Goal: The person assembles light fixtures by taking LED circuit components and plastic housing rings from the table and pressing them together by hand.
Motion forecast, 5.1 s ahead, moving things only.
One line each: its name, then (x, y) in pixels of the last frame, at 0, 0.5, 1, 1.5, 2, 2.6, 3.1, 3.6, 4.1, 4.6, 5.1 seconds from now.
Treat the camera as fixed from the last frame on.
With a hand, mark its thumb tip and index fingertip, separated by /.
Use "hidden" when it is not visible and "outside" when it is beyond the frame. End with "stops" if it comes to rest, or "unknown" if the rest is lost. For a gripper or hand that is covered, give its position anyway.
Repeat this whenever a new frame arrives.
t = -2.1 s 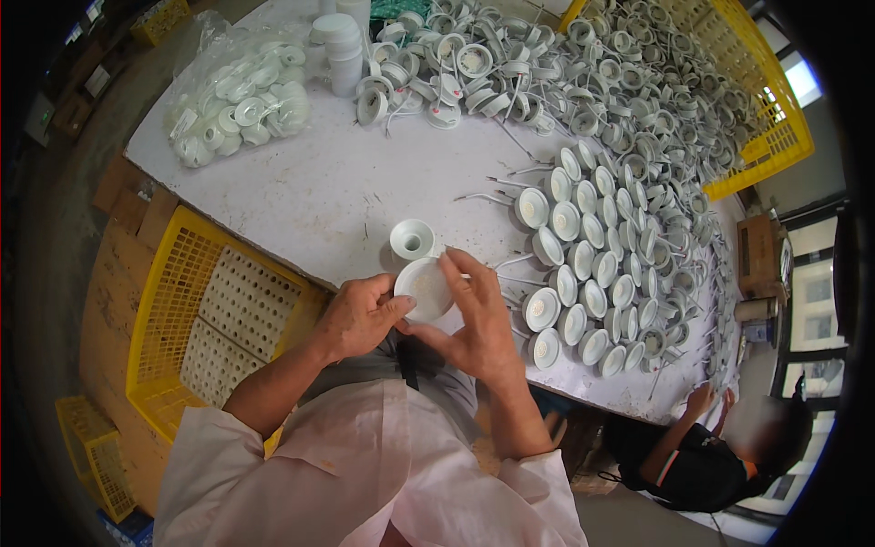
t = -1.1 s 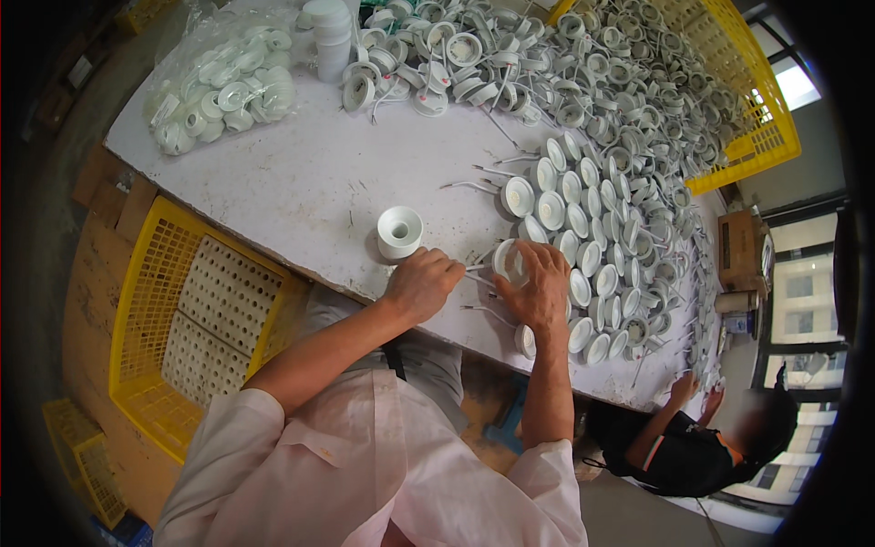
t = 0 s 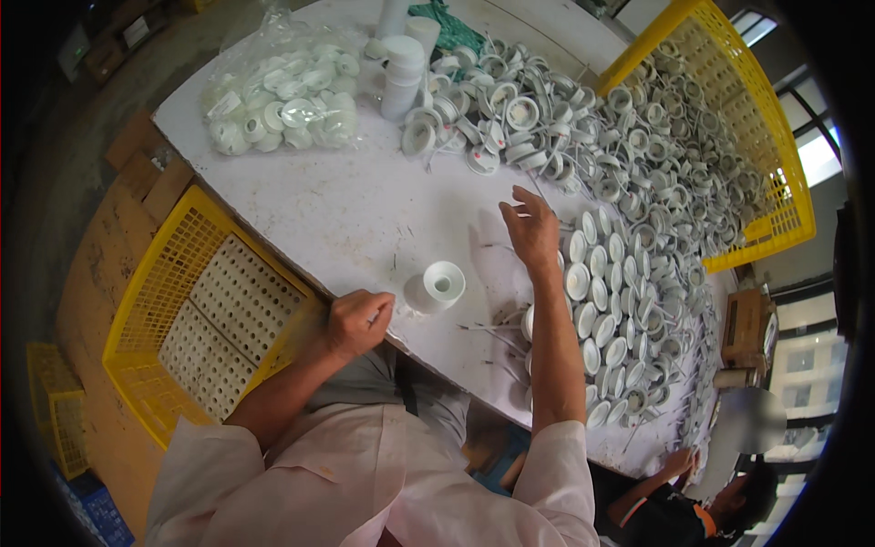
white LED housing with wire: (483, 159) (488, 165) (499, 201) (482, 282) (471, 308) (379, 255) (355, 252) (331, 244) (341, 253) (388, 277) (401, 291)
white plastic reflector ring: (443, 283) (443, 283) (443, 283) (443, 283) (443, 283) (443, 283) (428, 266) (396, 240) (403, 237) (401, 283) (401, 290)
stack of white reflector rings: (436, 289) (436, 289) (436, 289) (436, 289) (436, 289) (436, 289) (426, 274) (395, 247) stops
left hand: (387, 304)/(389, 300) (382, 289)/(383, 286) (437, 275)/(441, 244) (459, 321)/(465, 286) (452, 330)/(453, 308) (366, 275)/(377, 268) (343, 270)/(356, 267) (322, 265)/(334, 260) (333, 273)/(343, 267) (371, 294)/(383, 293) (386, 303)/(391, 302)
right hand: (503, 209)/(516, 189) (476, 172)/(496, 170) (493, 206)/(506, 192) (495, 292)/(512, 254) (477, 306)/(480, 286) (458, 302)/(495, 261) (413, 299)/(457, 248) (388, 262)/(424, 215) (393, 257)/(416, 218) (395, 305)/(412, 257) (416, 305)/(429, 264)

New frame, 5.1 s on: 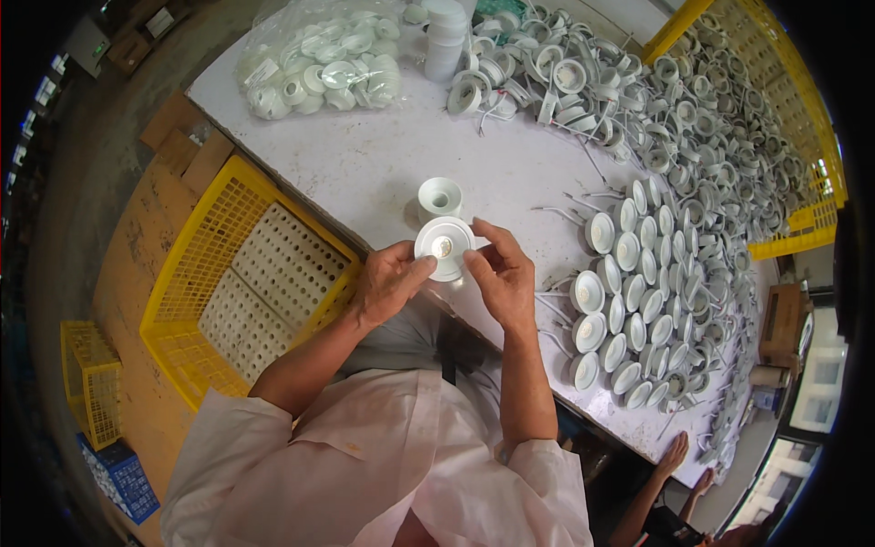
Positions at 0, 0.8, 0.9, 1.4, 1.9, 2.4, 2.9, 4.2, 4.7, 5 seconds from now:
white LED housing with wire: (444, 248) (456, 258) (456, 258) (537, 254) (568, 251) (573, 252) hidden hidden (577, 252) (577, 252)
white plastic reflector ring: (444, 248) (456, 258) (456, 258) (537, 254) (568, 251) (573, 252) hidden hidden (577, 252) (577, 252)
white plastic reflector ring: (440, 196) (440, 196) (440, 196) (440, 196) (440, 196) (440, 196) (440, 196) (439, 182) (490, 208) (491, 270)
left hand: (429, 261)/(434, 260) (442, 264)/(449, 264) (444, 263)/(451, 263) (525, 250)/(514, 247) (560, 243)/(543, 246) (568, 243)/(550, 245) (468, 281)/(466, 275) (388, 327)/(389, 321) (383, 241)/(384, 236) (386, 156)/(387, 151)
right hand: (460, 264)/(474, 221) (470, 259)/(477, 252) (473, 260)/(481, 253) (556, 323)/(578, 305) (577, 372)/(596, 360) (570, 369)/(587, 355) (499, 245)/(520, 213) (450, 187)/(466, 155) (487, 216)/(511, 191) (479, 288)/(507, 252)

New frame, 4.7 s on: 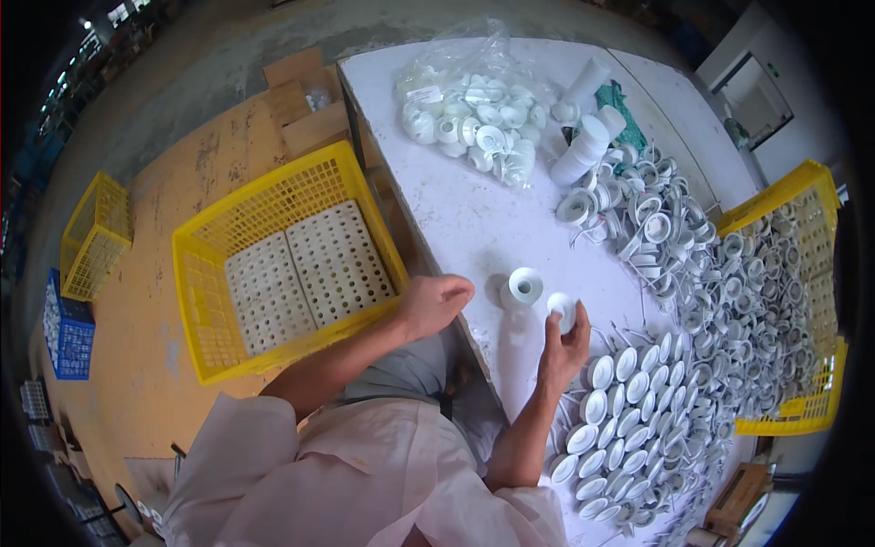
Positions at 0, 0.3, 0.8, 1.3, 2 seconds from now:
white plastic reflector ring: (561, 312) (533, 359) (516, 366) (529, 378) (614, 402)
white LED housing with wire: (574, 208) (574, 208) (570, 212) (562, 221) (588, 340)
left hand: (467, 296)/(467, 292) (501, 230)/(502, 226) (556, 231)/(573, 192) (550, 238)/(567, 199) (571, 366)/(592, 308)
right hand: (554, 317)/(579, 305) (516, 369)/(550, 350) (498, 377)/(527, 360) (514, 385)/(536, 369) (592, 403)/(622, 391)

